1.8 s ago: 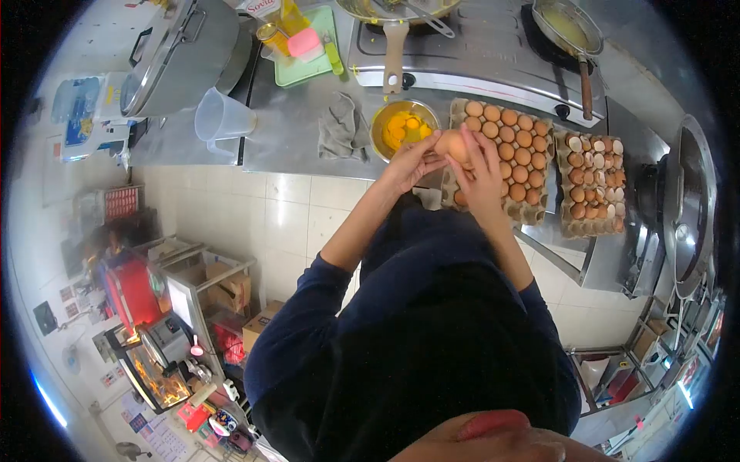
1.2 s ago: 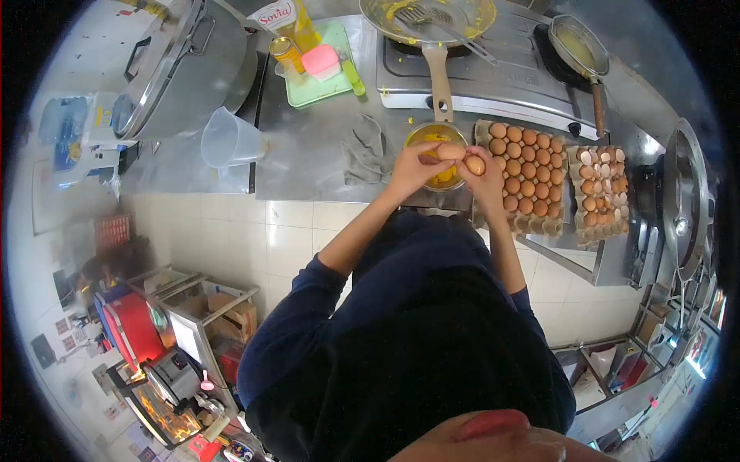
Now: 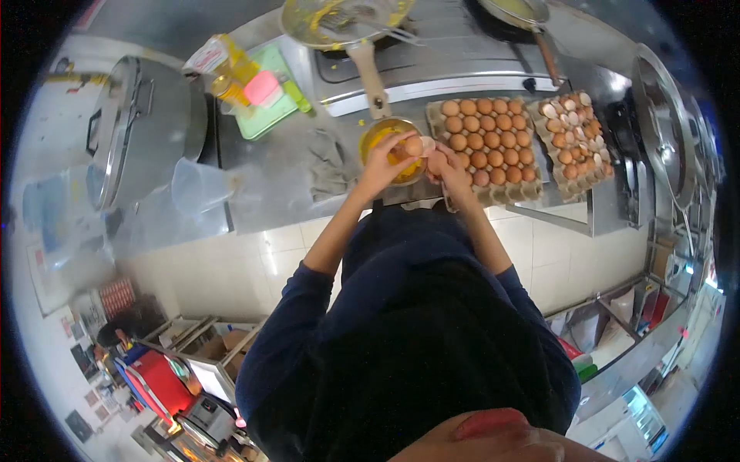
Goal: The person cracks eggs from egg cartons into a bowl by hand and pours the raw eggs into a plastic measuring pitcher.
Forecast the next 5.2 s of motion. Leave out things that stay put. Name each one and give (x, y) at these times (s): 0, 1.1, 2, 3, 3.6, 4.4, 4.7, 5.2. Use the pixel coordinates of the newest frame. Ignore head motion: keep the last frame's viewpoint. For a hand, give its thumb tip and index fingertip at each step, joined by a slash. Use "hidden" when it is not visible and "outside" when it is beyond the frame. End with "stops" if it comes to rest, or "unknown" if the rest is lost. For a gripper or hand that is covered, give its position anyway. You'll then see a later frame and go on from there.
brown egg: (436, 163) hidden hidden (437, 147) (414, 157) (444, 152) (472, 153) (523, 158)
brown egg: (419, 147) (602, 175) hidden hidden hidden hidden hidden hidden
brown egg: hidden hidden hidden (405, 159) (389, 153) (428, 140) (459, 140) (500, 144)
left hand: (416, 161)/(417, 135) (493, 199)/(495, 184) (479, 202)/(473, 189) (391, 151)/(402, 150) (393, 164)/(384, 141) (385, 159)/(400, 135) (388, 154)/(400, 133) (491, 159)/(487, 133)
right hand: (430, 156)/(427, 144) (598, 176)/(603, 182) (488, 181)/(479, 159) (426, 157)/(429, 135) (397, 160)/(403, 145) (433, 146)/(431, 139) (466, 147)/(461, 140) (508, 159)/(510, 135)

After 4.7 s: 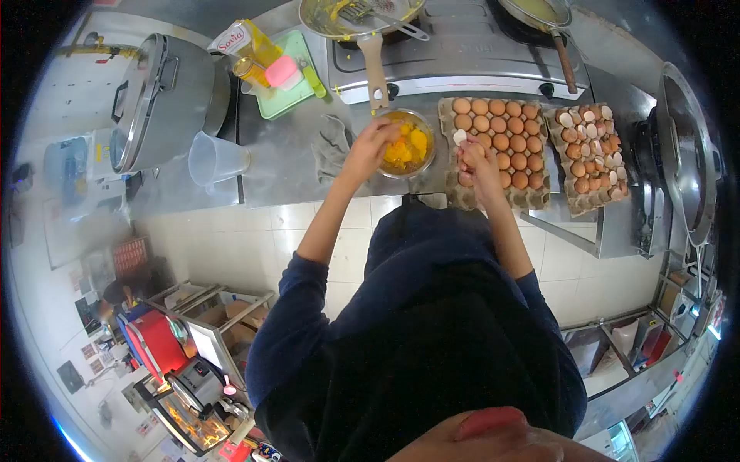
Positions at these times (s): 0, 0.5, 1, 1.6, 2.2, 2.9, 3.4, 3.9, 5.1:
brown egg: (472, 151) (520, 161) (609, 198) (598, 195) (553, 177) (454, 154) (407, 141) (414, 145) (477, 164)
brown egg: (460, 137) (498, 145) (605, 186) (601, 185) hidden hidden hidden hidden hidden
brown egg: (519, 180) hidden hidden (520, 180) (509, 166) (427, 152) (394, 142) (392, 138) (462, 150)
left hand: (388, 144)/(400, 125) (489, 159)/(488, 132) (555, 181)/(561, 156) (524, 190)/(531, 174) (507, 160)/(510, 161) (419, 150)/(422, 147) (379, 137)/(391, 141) (392, 151)/(387, 134) (458, 167)/(454, 138)
right hand: (465, 144)/(464, 137) (503, 160)/(508, 136) (600, 186)/(610, 186) (592, 184)/(605, 181) (549, 184)/(556, 157) (437, 159)/(439, 142) (397, 149)/(401, 122) (397, 147)/(405, 132) (455, 160)/(472, 139)

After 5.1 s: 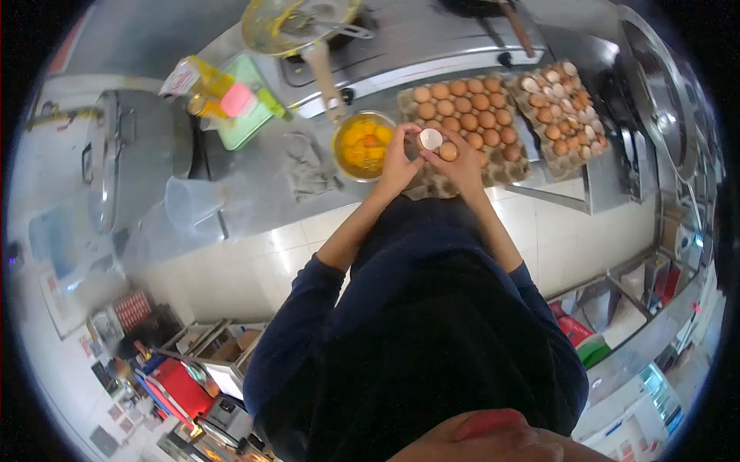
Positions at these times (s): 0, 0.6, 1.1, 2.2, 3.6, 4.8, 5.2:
brown egg: (447, 151) (592, 164) hidden (412, 154) (403, 150) hidden (478, 151)
brown egg: (430, 140) (587, 153) (593, 147) hidden hidden hidden hidden
brown egg: (511, 152) (511, 152) (515, 150) (387, 153) (375, 143) (572, 159) hidden
brown egg: (478, 159) (478, 159) (478, 159) (478, 159) (478, 159) (482, 158) (449, 149)
left hand: (429, 158)/(419, 130) (513, 168)/(521, 151) (521, 160)/(524, 146) (371, 148)/(381, 145) (374, 157)/(370, 134) (488, 163)/(491, 147) (441, 138)/(449, 148)
right hand: (424, 153)/(437, 128) (581, 156)/(590, 156) (584, 148)/(588, 142) (395, 161)/(396, 143) (383, 151)/(386, 136) (582, 161)/(577, 153) (467, 165)/(479, 131)

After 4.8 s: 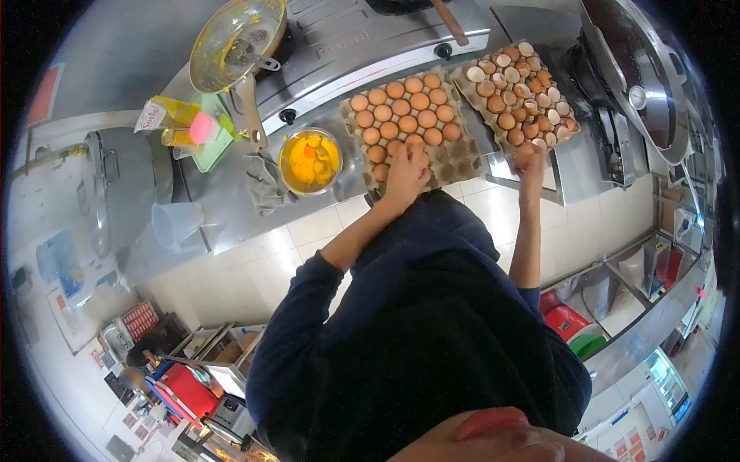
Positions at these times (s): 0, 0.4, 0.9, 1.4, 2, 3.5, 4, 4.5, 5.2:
brown egg: hidden (376, 166) (337, 169) (316, 171) (325, 165) hidden (343, 172) (327, 173) (317, 167)
brown egg: (419, 161) (375, 158) (313, 172) (300, 168) (306, 161) hidden hidden hidden hidden
brown egg: (400, 167) (400, 167) (400, 167) (400, 167) (400, 167) (399, 151) (358, 159) (311, 170) (306, 163)
left hand: (423, 166)/(423, 149) (359, 152)/(375, 158) (294, 172)/(307, 164) (297, 183)/(288, 163) (294, 178)/(288, 157) (406, 173)/(400, 157) (332, 156)/(349, 151) (289, 175)/(302, 164) (300, 179)/(290, 158)
right hand: (534, 152)/(531, 143) (370, 180)/(370, 147) (320, 178)/(326, 164) (302, 178)/(310, 160) (312, 165)/(313, 156) (505, 132)/(500, 129) (344, 187)/(343, 155) (308, 182)/(314, 163) (308, 171)/(307, 152)

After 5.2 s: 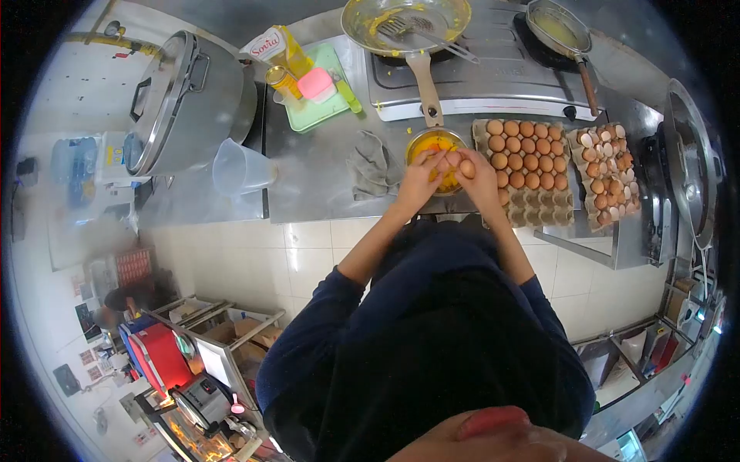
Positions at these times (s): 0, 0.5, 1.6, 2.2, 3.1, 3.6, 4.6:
brown egg: (467, 169) (493, 175) hidden (514, 171) (468, 170) (462, 170) (525, 184)
brown egg: (450, 161) (477, 164) (618, 187) hidden hidden hidden hidden
brown egg: (516, 179) (516, 179) (522, 180) (491, 170) (448, 160) (442, 156) (509, 168)
left hand: (442, 174)/(444, 149) (467, 174)/(478, 150) (523, 191)/(526, 172) (487, 160)/(494, 166) (448, 171)/(445, 153) (438, 169)/(437, 142) (506, 180)/(507, 159)
right hand: (457, 169)/(462, 151) (473, 176)/(477, 160) (620, 182)/(617, 179) (507, 183)/(521, 157) (451, 171)/(459, 157) (450, 171)/(458, 153) (518, 183)/(522, 159)

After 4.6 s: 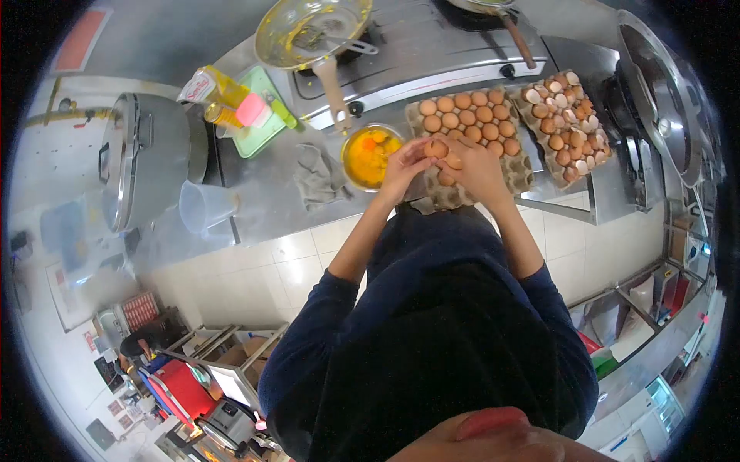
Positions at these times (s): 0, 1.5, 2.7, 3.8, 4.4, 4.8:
brown egg: (453, 162) (515, 141) (390, 157) (395, 157) (506, 166) hidden
brown egg: (446, 177) (445, 177) (373, 160) (375, 149) (504, 143) (600, 131)
left hand: (434, 162)/(433, 140) (450, 188)/(454, 171) (361, 157)/(373, 153) (365, 169)/(365, 142) (499, 163)/(500, 123) (480, 164)/(482, 144)
right hand: (445, 163)/(445, 136) (517, 139)/(507, 131) (383, 158)/(386, 143) (385, 158)/(387, 137) (510, 151)/(502, 154) (604, 136)/(599, 136)

